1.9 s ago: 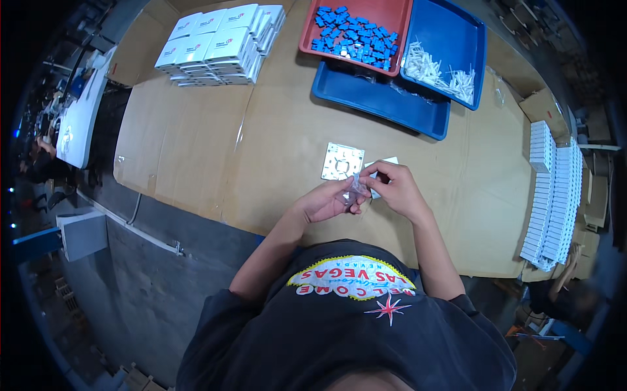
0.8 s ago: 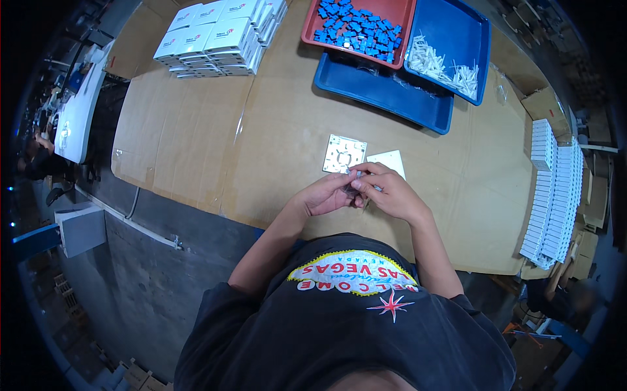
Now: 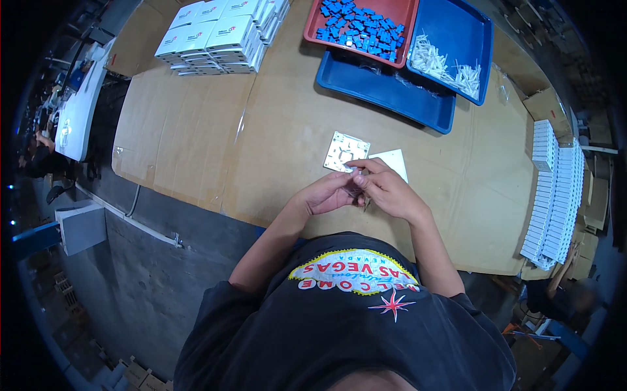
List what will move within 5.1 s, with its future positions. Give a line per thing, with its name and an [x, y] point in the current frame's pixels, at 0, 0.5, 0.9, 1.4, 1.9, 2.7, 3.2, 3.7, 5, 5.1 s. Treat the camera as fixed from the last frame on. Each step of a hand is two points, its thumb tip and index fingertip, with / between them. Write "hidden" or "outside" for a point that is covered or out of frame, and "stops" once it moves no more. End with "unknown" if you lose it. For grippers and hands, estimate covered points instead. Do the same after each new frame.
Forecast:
small clear plastic bag: [354, 190] [353, 188] [352, 186] [349, 183] [363, 162] [364, 177] [365, 174] [365, 174] [356, 179] [356, 179]
white wall plug: hidden hidden [445, 75] [486, 83] [397, 147] [374, 167] [359, 180] [360, 181] [350, 185] [350, 186]
left hand: [354, 174]/[366, 182] [348, 169]/[370, 185] [346, 167]/[368, 182] [339, 167]/[366, 174] [351, 147]/[375, 151] [359, 159]/[375, 170] [358, 156]/[374, 167] [358, 155]/[377, 160] [348, 163]/[368, 173] [349, 163]/[369, 173]
right hand: [356, 180]/[354, 185] [411, 123]/[406, 122] [442, 75]/[442, 70] [480, 85]/[478, 67] [403, 147]/[400, 138] [378, 174]/[374, 169] [376, 176]/[367, 178] [375, 164]/[366, 171] [446, 76]/[442, 72] [444, 75]/[442, 71]

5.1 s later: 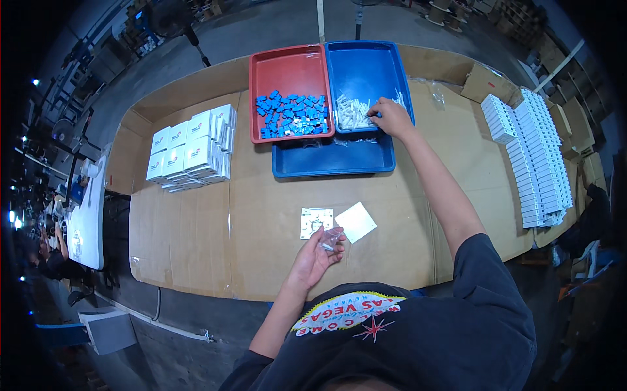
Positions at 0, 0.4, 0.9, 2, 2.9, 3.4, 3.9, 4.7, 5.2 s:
small metal screw: hidden hidden [381, 98] [336, 225] hidden hidden hidden hidden hidden
right hand: [374, 118]/[371, 115] [376, 117]/[374, 114] [386, 95]/[382, 95] [344, 223]/[339, 219] [332, 227]/[331, 232] [328, 227]/[329, 235] [344, 202]/[339, 208] [374, 114]/[374, 108] [377, 108]/[376, 104]

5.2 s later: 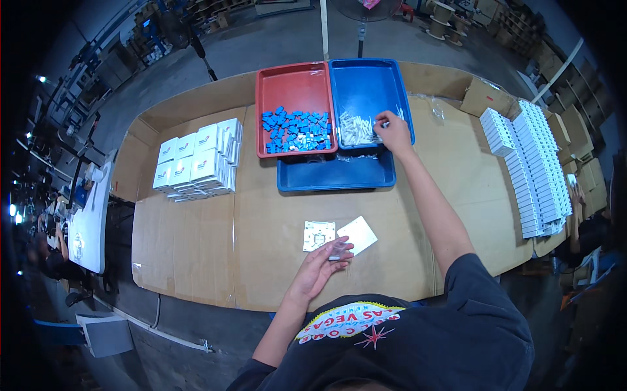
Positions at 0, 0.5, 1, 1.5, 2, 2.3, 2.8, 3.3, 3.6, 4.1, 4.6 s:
small clear plastic bag: [338, 251] [336, 243] [336, 245] [334, 248] [335, 245] [335, 248] [343, 251] [327, 250] [331, 238] [338, 240] [338, 242]
white wall plug: [385, 125] [372, 166] [341, 236] hidden hidden hidden hidden hidden hidden hidden hidden
thin translucent splice sleeve: hidden hidden hidden hidden hidden hidden [385, 123] [386, 109] [383, 152] [351, 218] [336, 235]
left hand: [329, 246]/[344, 240] [320, 234]/[342, 231] [326, 235]/[343, 235] [325, 238]/[340, 240] [324, 236]/[340, 234] [324, 237]/[342, 234] [336, 246]/[350, 239] [314, 242]/[334, 237] [314, 232]/[336, 227] [323, 231]/[343, 229] [326, 234]/[342, 233]
right hand: [378, 125]/[376, 121] [377, 167]/[375, 163] [344, 233]/[342, 228] [338, 244]/[334, 246] [336, 235]/[332, 239] [335, 235]/[331, 240] [383, 126]/[383, 121] [389, 105]/[389, 105] [391, 147]/[391, 141] [360, 213]/[358, 210] [341, 233]/[338, 232]

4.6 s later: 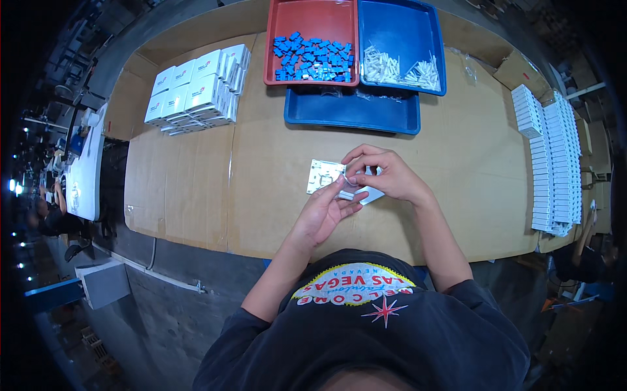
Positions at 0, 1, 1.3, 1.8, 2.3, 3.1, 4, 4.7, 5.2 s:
left hand: [335, 177]/[353, 178] [340, 179]/[343, 174] [332, 177]/[336, 172] [331, 176]/[335, 172] [334, 178]/[335, 174] [335, 179]/[337, 174] [332, 179]/[340, 180] [334, 181]/[340, 178] [338, 183]/[333, 170]
right hand: [354, 178]/[350, 177] [352, 177]/[353, 157] [352, 176]/[350, 170] [352, 172]/[349, 170] [351, 172]/[348, 168] [346, 176]/[343, 173] [354, 180]/[351, 181] [367, 184]/[364, 181] [354, 191]/[355, 171]

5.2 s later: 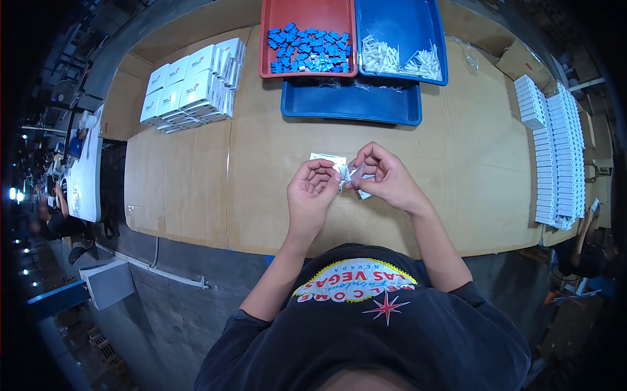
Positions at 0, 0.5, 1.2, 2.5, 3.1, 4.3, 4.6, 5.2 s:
small clear plastic bag: [349, 177] [352, 173] [346, 171] [338, 168] [339, 166] [328, 176] [326, 178] [333, 183]
left hand: [337, 177]/[332, 164] [342, 181]/[341, 163] [342, 179]/[334, 161] [330, 170]/[328, 156] [334, 176]/[332, 160] [319, 179]/[319, 173] [320, 193]/[319, 178] [332, 202]/[329, 188]
right hand: [354, 185]/[355, 164] [350, 183]/[347, 162] [352, 177]/[347, 157] [353, 167]/[353, 153] [353, 169]/[352, 154] [339, 180]/[341, 177] [337, 184]/[340, 181] [348, 187]/[349, 185]

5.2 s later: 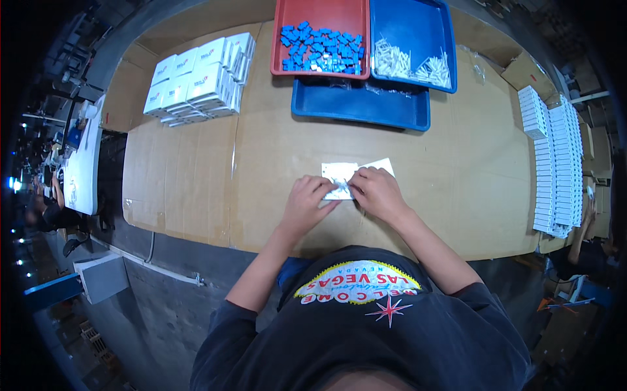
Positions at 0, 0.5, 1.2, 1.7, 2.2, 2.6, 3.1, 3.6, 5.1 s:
small clear plastic bag: [340, 185] [345, 184] [345, 184] [345, 184] [345, 184] [345, 184] hidden hidden [333, 173]
blue fiber adapter: hidden hidden [309, 12] [397, 32] [414, 72] [360, 158] [334, 172] [332, 173] [323, 156]
left hand: [338, 203]/[335, 189] [344, 200]/[332, 170] [350, 201]/[333, 168] [347, 199]/[332, 168] [346, 204]/[329, 171] [346, 199]/[329, 164] [347, 202]/[326, 163] [346, 202]/[326, 162] [345, 190]/[315, 158]
right hand: [354, 189]/[355, 187] [345, 67]/[345, 66] [313, 21]/[317, 14] [406, 33]/[411, 28] [409, 88]/[420, 61] [361, 166]/[356, 144] [340, 181]/[336, 167] [337, 180]/[335, 168] [391, 178]/[401, 158]

